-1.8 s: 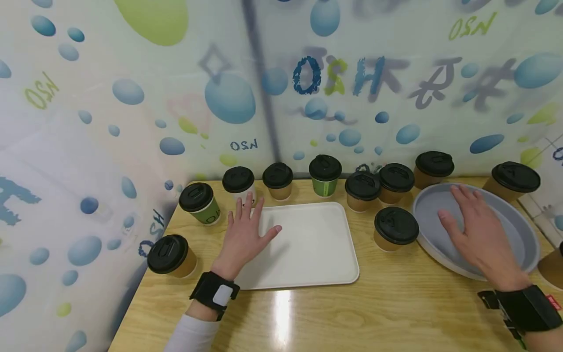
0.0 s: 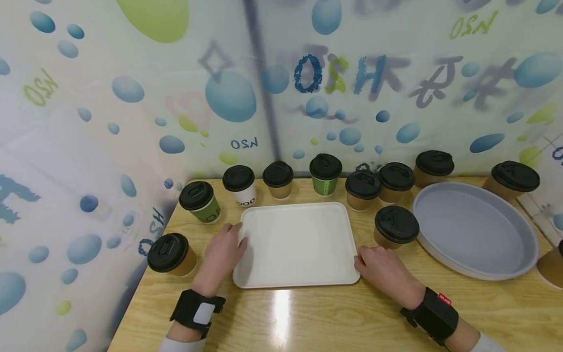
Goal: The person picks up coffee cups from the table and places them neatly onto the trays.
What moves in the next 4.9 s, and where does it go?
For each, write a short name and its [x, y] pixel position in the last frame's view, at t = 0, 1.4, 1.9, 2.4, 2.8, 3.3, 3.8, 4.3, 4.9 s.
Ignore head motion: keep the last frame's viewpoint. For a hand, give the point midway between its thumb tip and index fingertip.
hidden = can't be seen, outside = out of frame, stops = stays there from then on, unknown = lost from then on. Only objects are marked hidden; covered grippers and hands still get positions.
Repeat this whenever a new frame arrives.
brown paper cup with black lid: [172, 255] [182, 247] [246, 225] [295, 220] [322, 213] [337, 210] stops
left hand: [238, 232] [173, 233] [243, 218] [296, 214] [320, 207] [335, 205] [332, 203] [308, 178] [313, 171]

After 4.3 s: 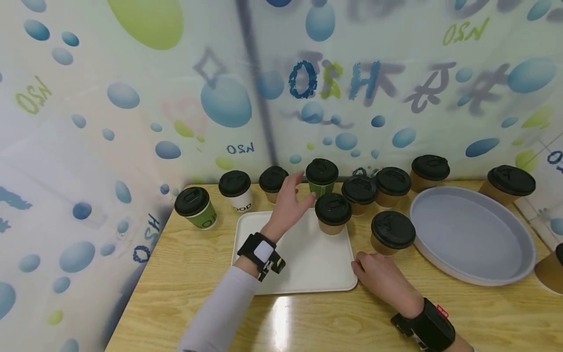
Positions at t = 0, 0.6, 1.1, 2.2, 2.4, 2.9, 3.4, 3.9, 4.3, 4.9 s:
green striped paper cup with black lid: [322, 176] [322, 176] [322, 174] [305, 167] [296, 172] [291, 202] [295, 212] stops
left hand: [304, 183] [309, 176] [313, 177] [298, 166] [289, 173] [282, 200] [287, 211] [290, 212] [286, 211] [261, 191]

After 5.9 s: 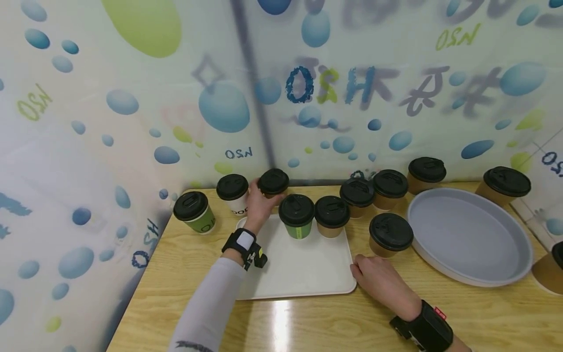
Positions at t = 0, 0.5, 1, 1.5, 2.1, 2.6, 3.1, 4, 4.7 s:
brown paper cup with black lid: [274, 186] [268, 180] [253, 185] [248, 204] [255, 224] [258, 227] stops
left hand: [266, 186] [263, 179] [255, 181] [247, 198] [253, 219] [254, 223] [255, 222] [223, 198] [227, 187]

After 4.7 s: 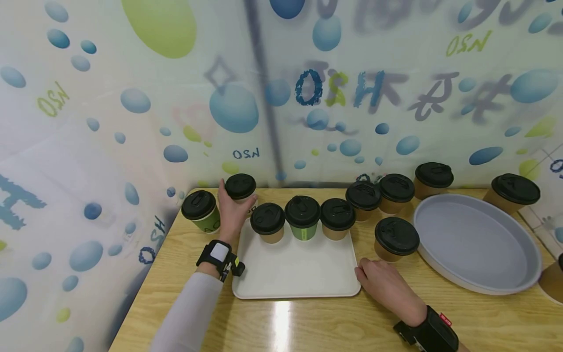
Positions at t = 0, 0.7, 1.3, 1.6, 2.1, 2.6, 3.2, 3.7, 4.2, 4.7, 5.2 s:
white paper cup with black lid: [241, 192] [237, 189] [231, 177] [239, 177] [271, 205] [322, 250] [336, 255] stops
left hand: [234, 186] [234, 188] [230, 176] [238, 177] [269, 205] [320, 250] [333, 255] [333, 253] [334, 254] [300, 252] [249, 221]

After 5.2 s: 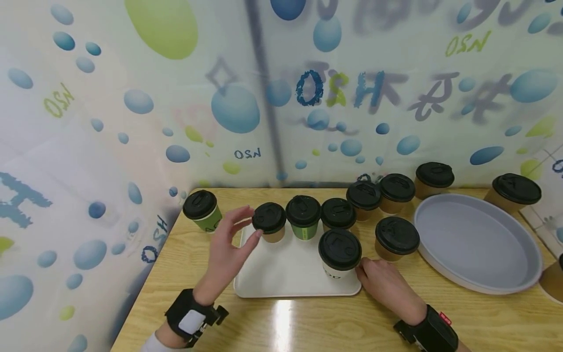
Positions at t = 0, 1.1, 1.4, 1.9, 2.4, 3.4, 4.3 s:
green printed paper cup with black lid: [203, 210] [204, 209] [204, 209] [202, 206] [213, 210] [291, 254] [296, 256]
left hand: [250, 220] [195, 205] [195, 205] [194, 204] [206, 211] [286, 253] [293, 254]

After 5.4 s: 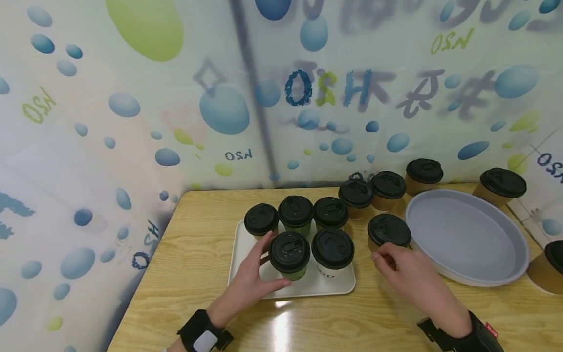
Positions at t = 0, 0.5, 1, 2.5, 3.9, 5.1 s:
brown paper cup with black lid: [389, 234] [389, 234] [388, 236] [389, 249] [395, 265] [394, 266]
left hand: [276, 255] [261, 249] [255, 242] [252, 244] [332, 297] [383, 267]
right hand: [368, 259] [401, 231] [385, 228] [382, 243] [435, 229] [439, 218]

